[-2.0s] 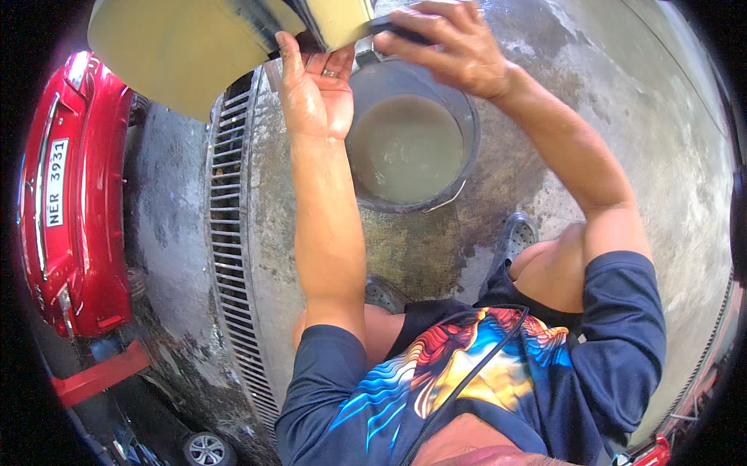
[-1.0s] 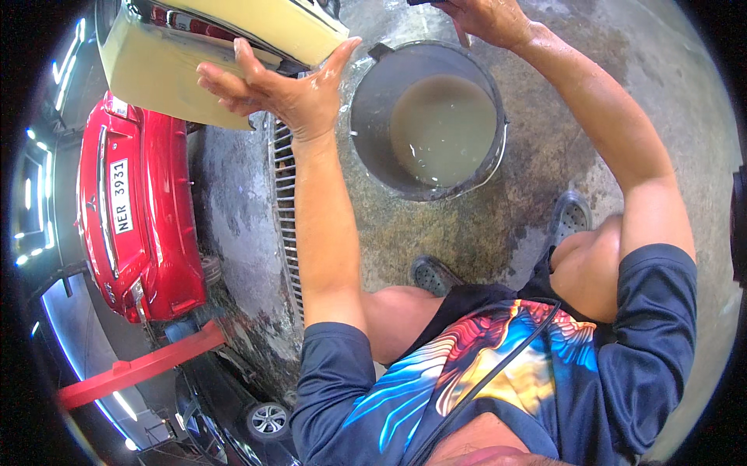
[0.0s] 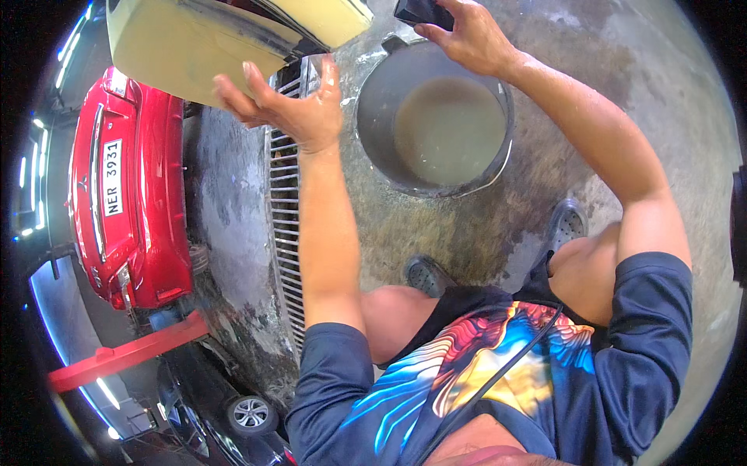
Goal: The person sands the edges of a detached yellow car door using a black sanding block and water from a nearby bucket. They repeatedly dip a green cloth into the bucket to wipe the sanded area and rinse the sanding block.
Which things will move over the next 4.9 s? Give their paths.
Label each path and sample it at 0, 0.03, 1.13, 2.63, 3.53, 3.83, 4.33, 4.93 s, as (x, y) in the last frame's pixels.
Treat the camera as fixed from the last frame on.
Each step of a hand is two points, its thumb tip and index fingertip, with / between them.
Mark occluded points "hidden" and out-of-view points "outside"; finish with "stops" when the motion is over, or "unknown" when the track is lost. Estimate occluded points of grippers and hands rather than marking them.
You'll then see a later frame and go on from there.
black sanding block: (423, 12) (422, 15) hidden (390, 34) (349, 55) (355, 52) (428, 16) outside
left hand: (339, 56)/(251, 58) (334, 61)/(249, 68) (275, 94)/(336, 34) (290, 38)/(338, 24) (292, 44)/(332, 21) (297, 39)/(341, 21) (304, 35)/(352, 22) (294, 42)/(356, 21)
right hand: (425, 24)/outside (424, 25)/outside (429, 23)/(431, 4) (391, 51)/(348, 40) (372, 63)/(327, 44) (367, 65)/(319, 50) (450, 23)/(415, 0) outside

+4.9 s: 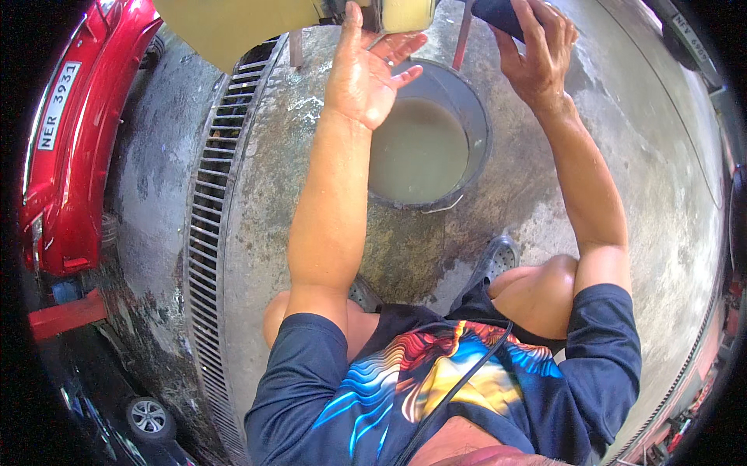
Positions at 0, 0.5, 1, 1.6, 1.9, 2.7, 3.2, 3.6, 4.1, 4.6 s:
black sanding block: (502, 16) (440, 29) outside outside hidden outside outside outside outside outside
left hand: (341, 8)/(399, 18) (351, 4)/(405, 11) (355, 6)/(410, 14) (355, 9)/(406, 17) (356, 12)/(409, 15) (361, 10)/(413, 15) (362, 9)/(414, 15) (363, 10)/(414, 15) (362, 8)/(415, 15) (365, 10)/(420, 18)
right hand: (498, 31)/outside (435, 37)/(404, 23) outside (433, 7)/outside unknown

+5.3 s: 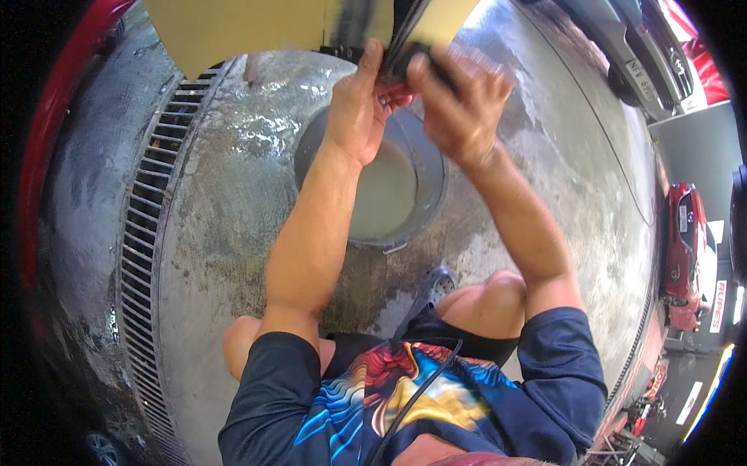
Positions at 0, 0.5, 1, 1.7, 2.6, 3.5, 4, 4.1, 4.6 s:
black sanding block: (424, 68) (421, 78) (423, 76) (464, 24) (455, 21) outside outside (422, 81) (422, 87)
right hand: (431, 75)/(405, 58) (422, 89)/(399, 76) (427, 80)/(392, 65) (455, 43)/(433, 18) (452, 41)/(436, 15) outside (470, 13)/outside (427, 93)/(404, 79) (410, 97)/(394, 78)

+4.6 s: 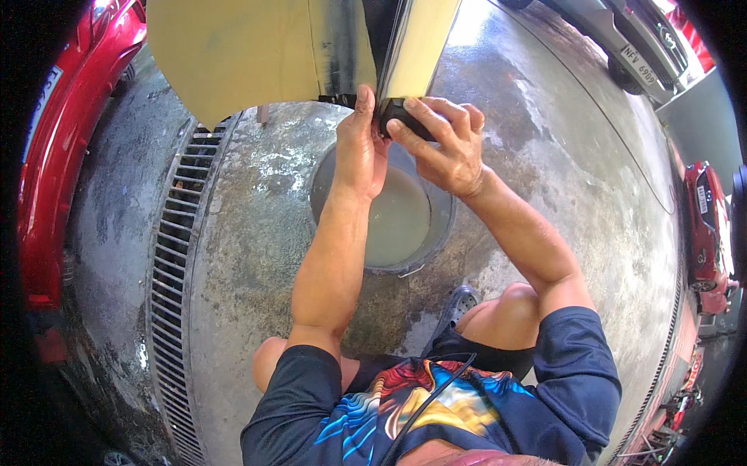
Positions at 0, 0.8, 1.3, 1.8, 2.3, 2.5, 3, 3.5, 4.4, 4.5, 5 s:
black sanding block: (411, 121) (413, 108) (416, 98) (424, 90) (437, 47) (429, 81) (409, 131) (420, 117) (418, 119) (414, 116) (380, 187)
left hand: (361, 88)/(393, 87) (358, 87)/(398, 97) (352, 86)/(399, 96) (358, 87)/(398, 97) (355, 90)/(396, 95) (357, 88)/(400, 102) (353, 88)/(389, 90) (353, 89)/(388, 93) (363, 87)/(394, 91) (360, 88)/(390, 90) (342, 115)/(358, 119)
right hand: (403, 131)/(384, 118) (405, 110)/(383, 93) (410, 109)/(383, 92) (431, 104)/(403, 88) (444, 60)/(421, 36) (427, 99)/(407, 81) (410, 141)/(388, 132) (413, 123)/(384, 111) (417, 131)/(393, 124) (418, 130)/(395, 123) (394, 196)/(379, 184)

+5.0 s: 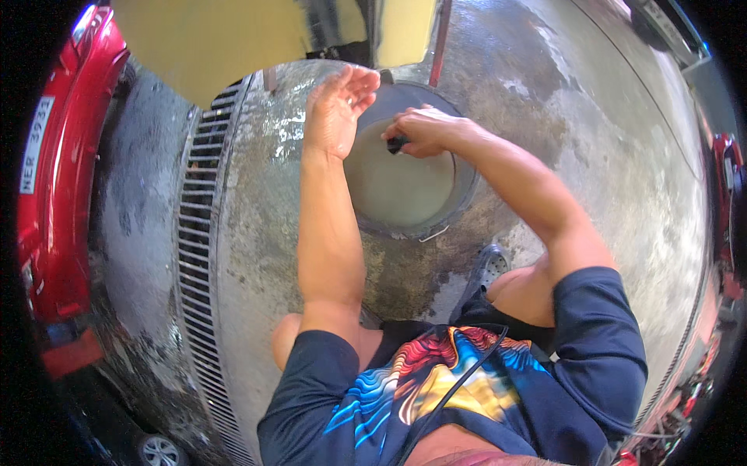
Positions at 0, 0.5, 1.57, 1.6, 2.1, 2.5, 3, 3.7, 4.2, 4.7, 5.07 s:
black sanding block: (398, 143) (413, 127) (377, 143) (377, 144) hidden hidden hidden (355, 121) (368, 133) (378, 143) (378, 139)
yellow-green cloth: hidden hidden (406, 185) (405, 183) (424, 132) (404, 129) (394, 156) (387, 158) (408, 141) (405, 82) (402, 30)
left hand: (342, 70)/(362, 72) (375, 155)/(372, 149) (401, 191)/(384, 193) (398, 187)/(384, 188) (395, 125)/(380, 113) (349, 53)/(364, 55) (370, 133)/(350, 123) (361, 149)/(387, 139) (349, 128)/(389, 108) unknown
right hand: (414, 152)/(397, 140) (402, 135)/(390, 124) (389, 151)/(378, 145) (389, 152)/(379, 146) (389, 161)/(380, 156) (389, 165)/(379, 160) (374, 166)/(365, 164) (352, 102)/(339, 110) (363, 133)/(352, 132) (383, 149)/(377, 144) (384, 149)/(373, 142)

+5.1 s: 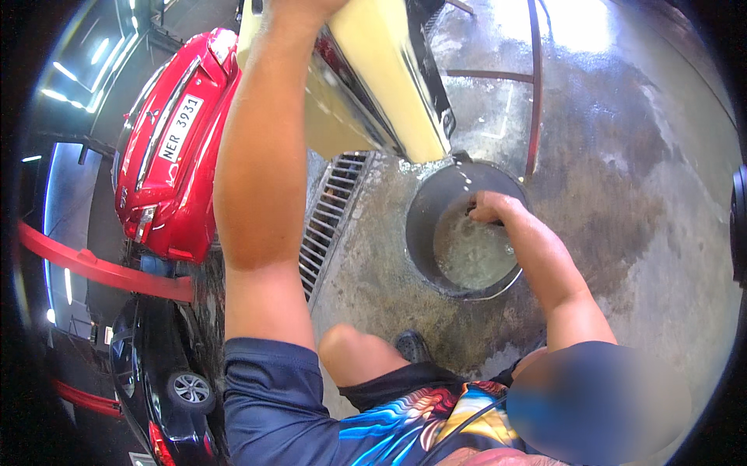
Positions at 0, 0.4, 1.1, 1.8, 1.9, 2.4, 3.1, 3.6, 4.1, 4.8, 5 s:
black sanding block: (472, 207) (474, 208) (481, 212) (484, 206) (484, 206) hidden hidden (472, 181) (449, 186) (476, 163) (477, 162)
yellow-green cloth: (426, 136) (408, 85) (429, 150) (441, 193) (451, 207) (465, 215) (451, 208) (381, 195) (388, 180) (404, 163) (401, 169)
left hand: outside (439, 120)/(441, 116) (378, 42)/(358, 22) (455, 208)/(454, 195) (460, 212)/(453, 195) (427, 208)/(452, 163) (384, 203)/(442, 161) (329, 192)/(368, 159) (368, 139)/(383, 142) (376, 121)/(387, 120) (371, 125)/(383, 125)
right hand: (473, 217)/(469, 209) (477, 216)/(474, 208) (484, 221)/(481, 213) (488, 218)/(487, 211) (489, 217)/(488, 210) unknown

